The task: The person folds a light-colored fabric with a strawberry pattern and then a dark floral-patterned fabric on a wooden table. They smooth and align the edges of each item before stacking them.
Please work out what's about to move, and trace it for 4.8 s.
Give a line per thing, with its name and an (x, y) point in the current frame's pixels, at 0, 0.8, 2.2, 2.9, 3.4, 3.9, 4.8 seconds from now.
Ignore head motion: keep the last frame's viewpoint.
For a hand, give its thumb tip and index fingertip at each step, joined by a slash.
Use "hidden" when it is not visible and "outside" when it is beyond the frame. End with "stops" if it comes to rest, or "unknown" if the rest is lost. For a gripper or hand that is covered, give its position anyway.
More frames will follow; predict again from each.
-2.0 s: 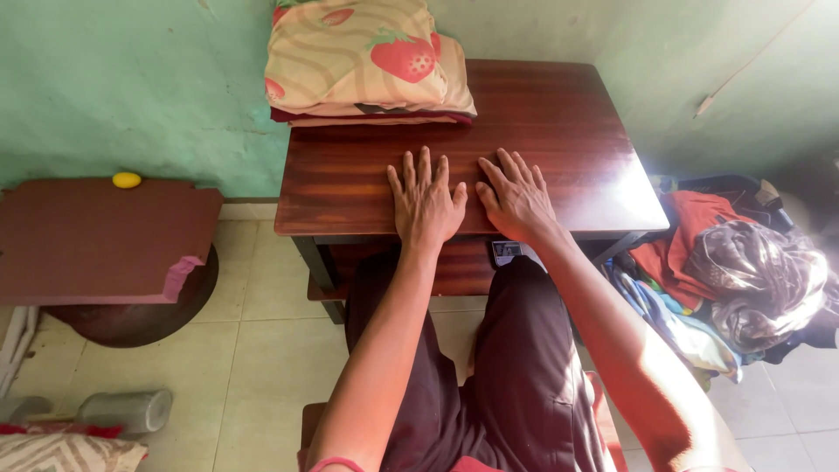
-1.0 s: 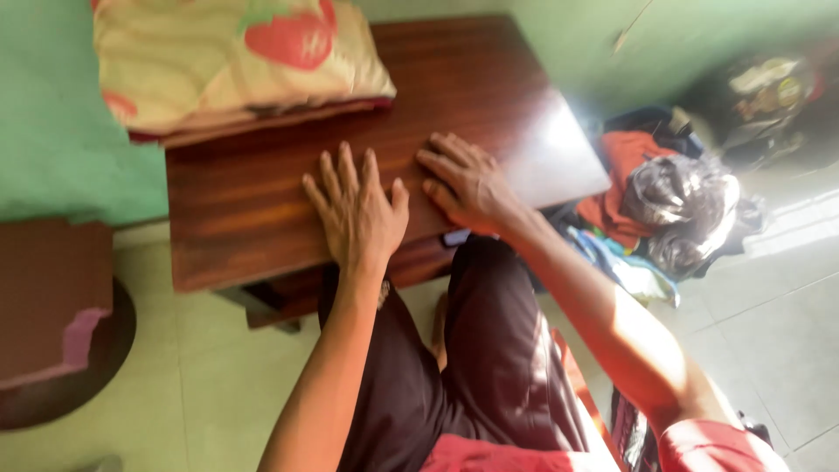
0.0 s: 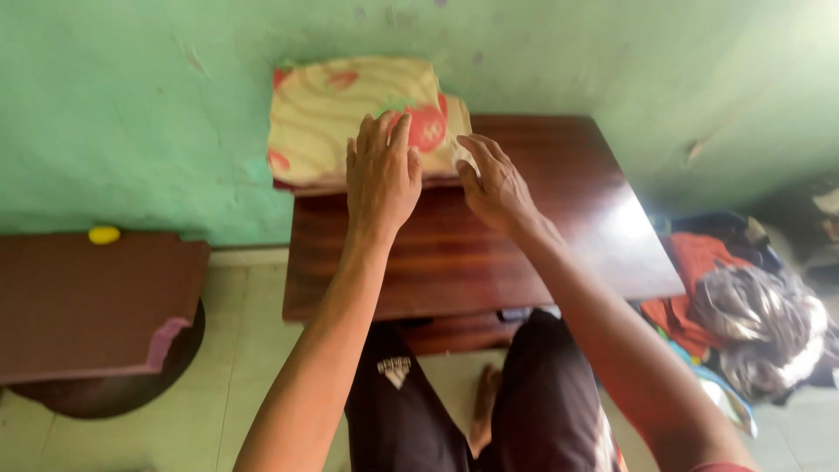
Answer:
dark floral-patterned fabric: (760, 325) (760, 325) (509, 102) (493, 181) (474, 143) (486, 137) (499, 191)
left hand: (413, 153)/(405, 119) (606, 146)/(623, 121) (344, 10)/(331, 5) (463, 231)/(454, 167) (256, 73)/(262, 39) (222, 106)/(232, 90) (410, 245)/(403, 243)
right hand: (462, 166)/(458, 139) (657, 162)/(671, 138) (602, 142)/(584, 96) (566, 187)/(555, 184) (673, 153)/(662, 126) (655, 152)/(657, 50) (529, 226)/(518, 201)

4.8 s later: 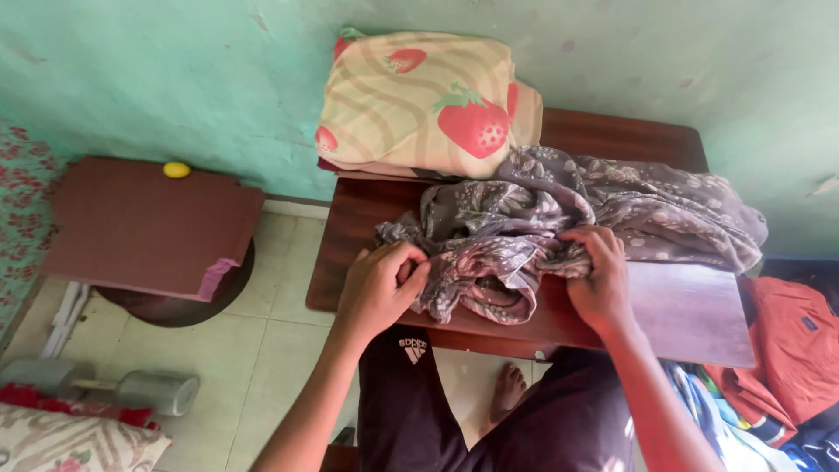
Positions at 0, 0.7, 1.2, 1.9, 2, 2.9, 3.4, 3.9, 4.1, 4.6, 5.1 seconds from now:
dark floral-patterned fabric: (544, 223) (539, 223) (535, 245) (492, 268) (477, 242) (497, 261) (506, 252) (502, 219) (499, 219) (656, 307) (561, 204)
left hand: (430, 269)/(424, 264) (407, 245)/(404, 251) (376, 222)/(380, 216) (393, 181)/(395, 140) (352, 168)/(352, 144) (438, 171)/(455, 166) (437, 152)/(441, 171) (378, 104)/(379, 109) (346, 123)/(346, 127) (610, 220)/(634, 212) (382, 100)/(409, 95)
right hand: (571, 266)/(564, 238) (571, 288)/(557, 238) (528, 262)/(505, 217) (572, 250)/(577, 181) (599, 258)/(607, 181) (549, 243)/(562, 219) (585, 192)/(566, 183) (566, 253)/(589, 220) (609, 205)/(598, 188) (701, 307)/(707, 273) (711, 156)/(684, 144)

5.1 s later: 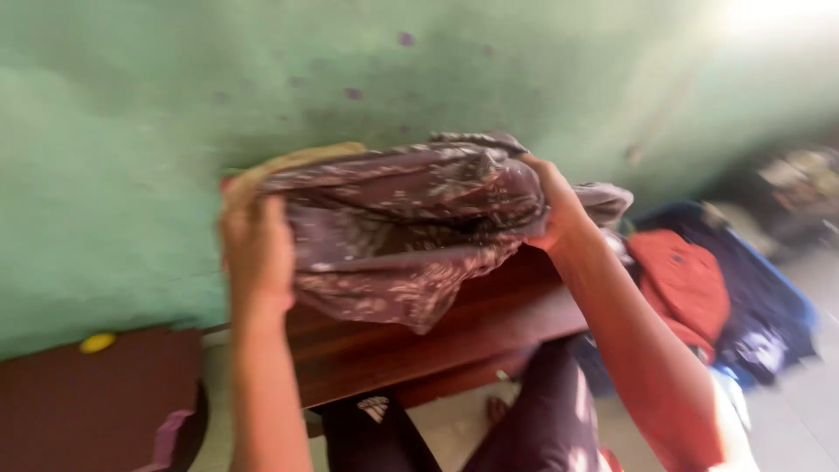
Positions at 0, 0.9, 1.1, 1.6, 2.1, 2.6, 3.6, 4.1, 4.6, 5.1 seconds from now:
dark floral-patterned fabric: (413, 223) (379, 220) (380, 205) (376, 226) (396, 273) (392, 260) (386, 274) (380, 220) (399, 255) (399, 255)
left hand: (272, 198)/(292, 189) (330, 159)/(241, 57) (340, 128)/(254, 18) (297, 139)/(303, 110) (339, 228)/(323, 236) (288, 239)/(257, 213) (307, 156)/(317, 160) (146, 277)/(162, 293) (388, 279)/(372, 249) (365, 283)/(369, 244)
right hand: (499, 162)/(488, 160) (378, 63)/(363, 2) (383, 59)/(367, 7) (389, 100)/(372, 64) (465, 221)/(458, 195) (481, 196)/(475, 162) (427, 213)/(420, 197) (586, 202)/(572, 190) (467, 238)/(459, 234) (478, 226)/(464, 220)

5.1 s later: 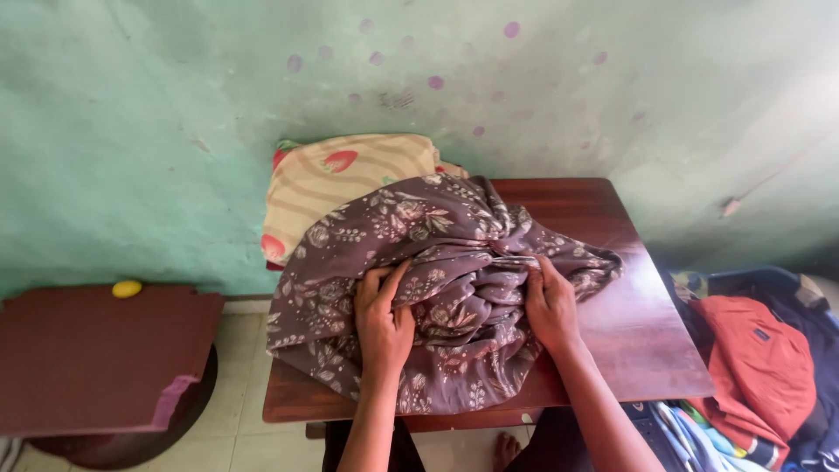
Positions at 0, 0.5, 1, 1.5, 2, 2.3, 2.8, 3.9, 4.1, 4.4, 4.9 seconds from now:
dark floral-patterned fabric: (439, 282) (429, 297) (430, 309) (473, 295) (465, 322) (461, 344) (491, 329) (473, 336) (488, 348) (490, 356) (493, 347)
left hand: (397, 306)/(410, 264) (193, 305)/(217, 295) (416, 356)/(440, 314) (376, 293)/(354, 298) (235, 297)/(249, 301) (286, 282)/(310, 286) (346, 263)/(367, 254) (295, 355)/(284, 327) (297, 340)/(299, 336) (318, 366)/(311, 332) (348, 344)/(364, 327)
right hand: (534, 267)/(518, 256) (670, 252)/(660, 268) (601, 302)/(572, 280) (545, 322)/(544, 303) (726, 233)/(713, 229) (534, 324)/(555, 272) (602, 290)/(587, 234) (609, 306)/(605, 277) (421, 363)/(414, 320) (424, 283)/(403, 279) (520, 296)/(507, 274)

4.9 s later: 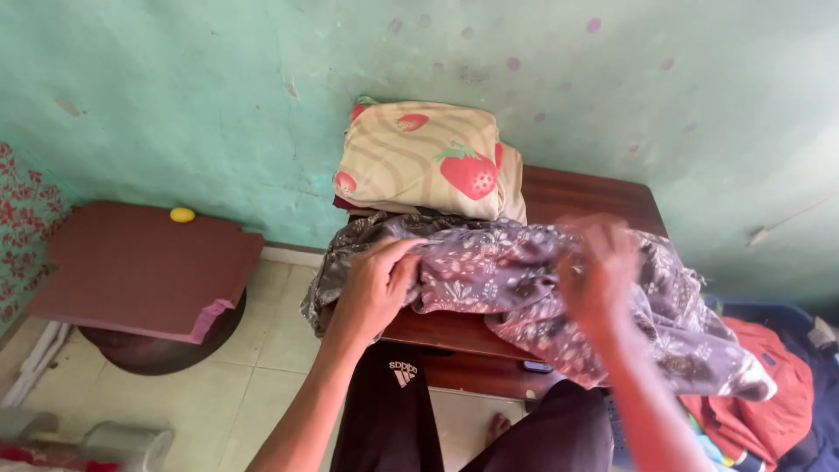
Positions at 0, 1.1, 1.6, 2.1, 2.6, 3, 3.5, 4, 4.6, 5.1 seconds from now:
dark floral-patterned fabric: (537, 288) (520, 273) (528, 272) (510, 274) (482, 244) (509, 273) (516, 242) (528, 296) (548, 301) (543, 299)
left hand: (417, 262)/(429, 253) (393, 273)/(392, 254) (352, 229)/(360, 207) (393, 167)/(415, 154) (301, 128)/(301, 118) (432, 270)/(422, 242) (346, 186)/(360, 145) (279, 201)/(299, 165) (367, 231)/(385, 193) (389, 280)/(385, 241)
right hand: (564, 255)/(558, 232) (515, 272)/(498, 260) (588, 323)/(589, 299) (633, 353)/(647, 322) (696, 291)/(684, 281) (642, 331)/(639, 320) (657, 340)/(658, 318) (731, 322)/(719, 298) (495, 231)/(479, 234) (478, 232)/(464, 233)

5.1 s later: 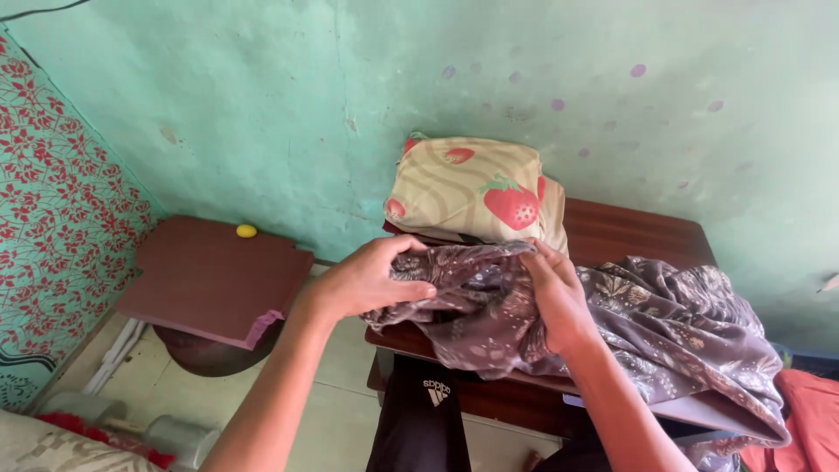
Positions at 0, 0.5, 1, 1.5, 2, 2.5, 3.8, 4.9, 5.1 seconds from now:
dark floral-patterned fabric: (583, 321) (568, 317) (546, 325) (534, 300) (556, 319) (523, 287) (556, 291) (528, 292) (534, 297)
left hand: (428, 291)/(426, 255) (401, 233)/(394, 253) (328, 205)/(304, 234) (298, 188)/(280, 195) (473, 263)/(490, 239) (351, 200)/(365, 193) (425, 331)/(401, 291) (275, 281)/(297, 264) (347, 295)/(352, 267)
right hand: (517, 252)/(503, 253) (541, 243)/(535, 258) (513, 322)/(506, 298) (632, 247)/(626, 246) (590, 346)/(600, 318) (745, 406)/(743, 387) (678, 427)/(681, 390) (734, 453)/(723, 415) (731, 455)/(732, 419)

